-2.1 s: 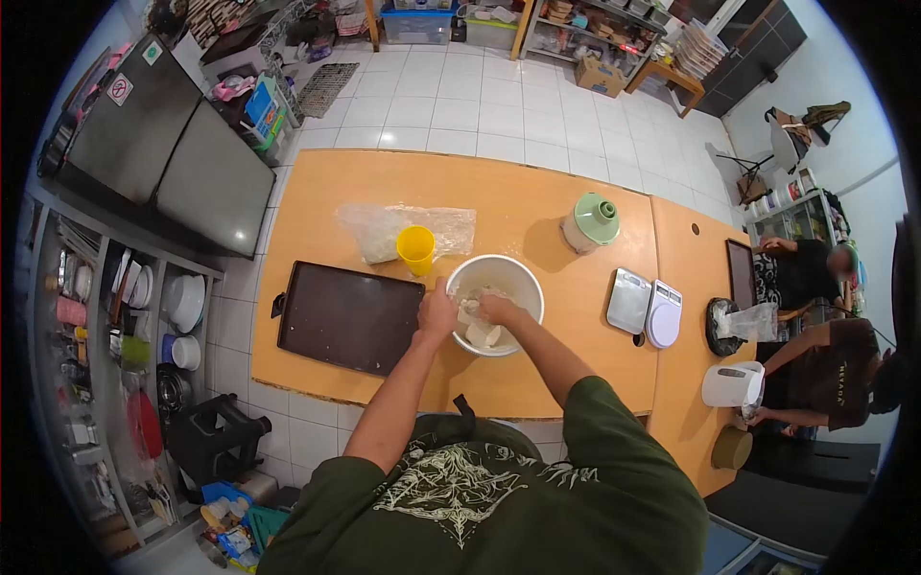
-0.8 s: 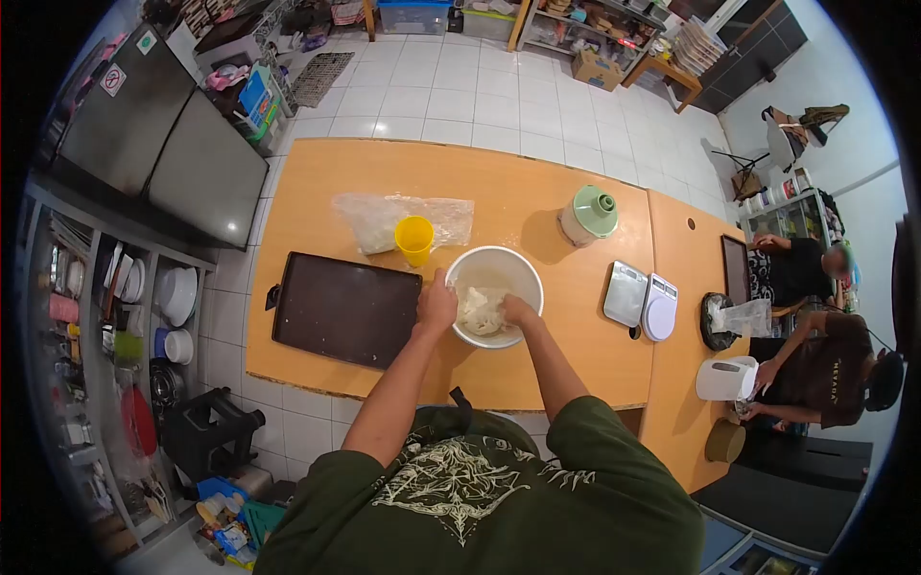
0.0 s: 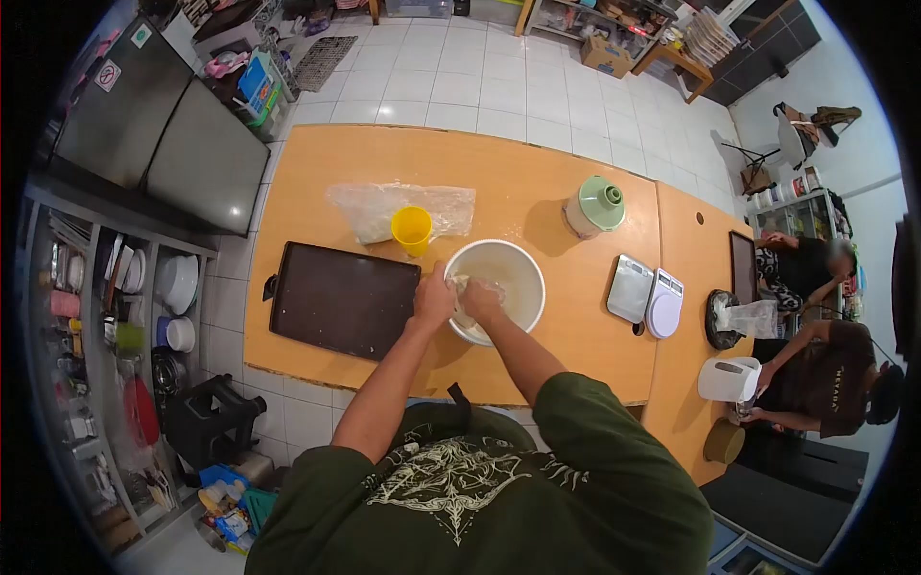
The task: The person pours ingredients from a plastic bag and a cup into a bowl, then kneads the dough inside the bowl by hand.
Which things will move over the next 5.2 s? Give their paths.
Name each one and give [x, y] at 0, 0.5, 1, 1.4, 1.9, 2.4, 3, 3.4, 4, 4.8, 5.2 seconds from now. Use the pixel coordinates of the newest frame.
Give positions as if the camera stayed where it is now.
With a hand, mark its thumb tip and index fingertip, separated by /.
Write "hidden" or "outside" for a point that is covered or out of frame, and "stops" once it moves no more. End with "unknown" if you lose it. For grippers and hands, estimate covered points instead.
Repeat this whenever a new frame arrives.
lump of pale dough: [469, 300] [478, 298] [469, 298] [470, 294] [483, 294] [480, 283] [478, 308] [484, 293] [480, 285] [472, 288] [475, 309]
right hand: [460, 291]/[470, 287] [476, 321]/[474, 286] [461, 299]/[458, 272] [460, 304]/[467, 285] [481, 311]/[492, 277] [466, 287]/[479, 255] [470, 320]/[464, 299] [476, 301]/[474, 277] [474, 277]/[486, 268] [481, 301]/[488, 267] [485, 321]/[485, 287]

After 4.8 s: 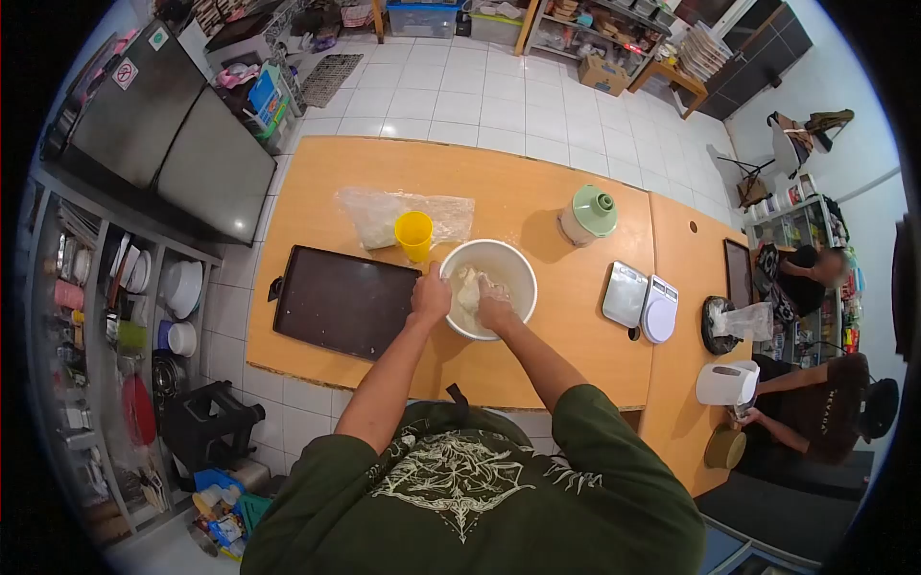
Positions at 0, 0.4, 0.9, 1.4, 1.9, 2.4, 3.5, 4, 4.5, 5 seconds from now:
lump of pale dough: [471, 292] [473, 310] [473, 291] [473, 296] [477, 307] [475, 300] [483, 298] [482, 284] [470, 289] [479, 297]
right hand: [479, 304]/[487, 272] [483, 321]/[483, 290] [448, 295]/[457, 272] [467, 280]/[473, 271] [481, 295]/[486, 281] [469, 308]/[476, 278] [482, 298]/[483, 273] [474, 286]/[482, 279] [463, 300]/[465, 293] [487, 310]/[481, 287]

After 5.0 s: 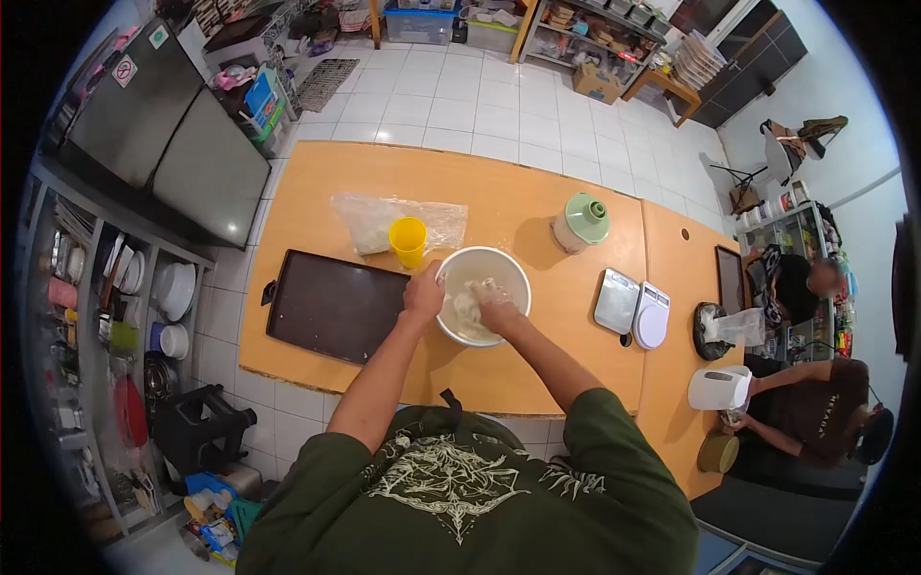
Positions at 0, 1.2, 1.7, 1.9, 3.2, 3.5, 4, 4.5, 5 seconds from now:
right hand: [480, 316]/[474, 294] [458, 274]/[463, 272] [451, 307]/[456, 298] [451, 290]/[457, 282] [458, 321]/[466, 317] [448, 309]/[460, 312] [463, 272]/[452, 282] [473, 288]/[477, 273] [460, 311]/[464, 294]

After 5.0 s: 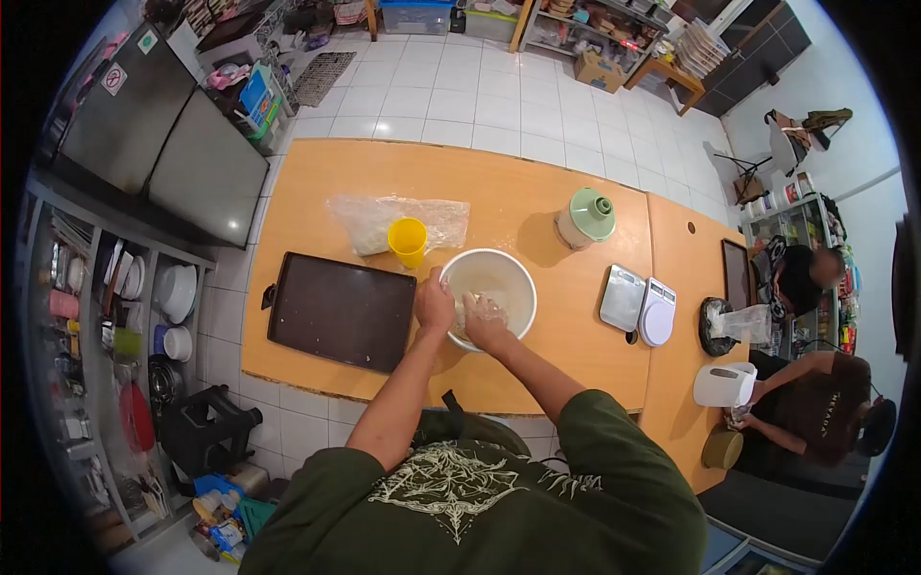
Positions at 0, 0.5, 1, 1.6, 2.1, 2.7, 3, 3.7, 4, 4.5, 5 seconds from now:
right hand: [462, 313]/[466, 296] [453, 288]/[466, 278] [477, 308]/[489, 306] [476, 320]/[481, 297] [467, 314]/[480, 294] [457, 286]/[467, 283] [469, 273]/[477, 267] [453, 312]/[464, 310] [450, 301]/[461, 297] [460, 273]/[469, 263] [460, 288]/[465, 287]

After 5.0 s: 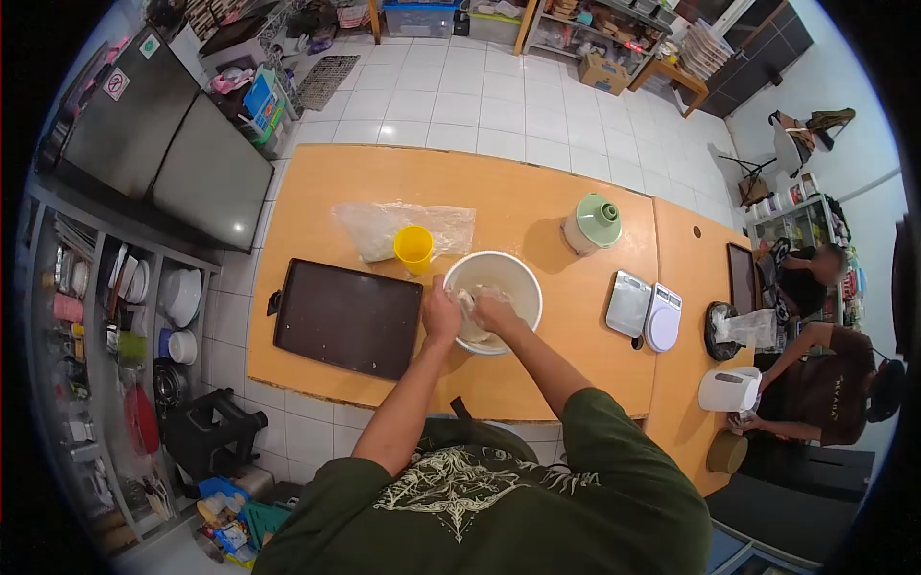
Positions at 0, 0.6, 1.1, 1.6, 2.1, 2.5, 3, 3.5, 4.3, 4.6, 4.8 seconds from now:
right hand: [466, 296]/[471, 295] [455, 291]/[464, 279] [460, 285]/[465, 279] [489, 298]/[497, 297] [459, 328]/[468, 323] [451, 312]/[460, 299] [486, 282]/[490, 281] [480, 320]/[479, 305] [480, 312]/[481, 309] [495, 307]/[492, 302] [478, 303]/[478, 289]

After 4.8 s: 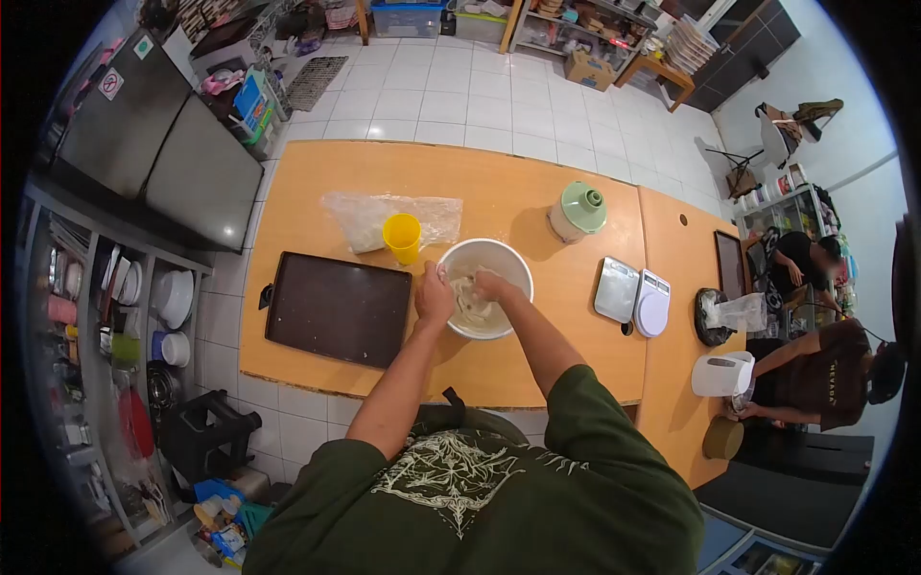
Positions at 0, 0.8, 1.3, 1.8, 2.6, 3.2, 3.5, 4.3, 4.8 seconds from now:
right hand: [467, 290]/[466, 277] [477, 305]/[479, 293] [474, 271]/[481, 267] [468, 311]/[490, 279] [473, 301]/[485, 278] [480, 298]/[495, 265] [475, 291]/[486, 266] [455, 272]/[471, 258] [466, 292]/[473, 276]

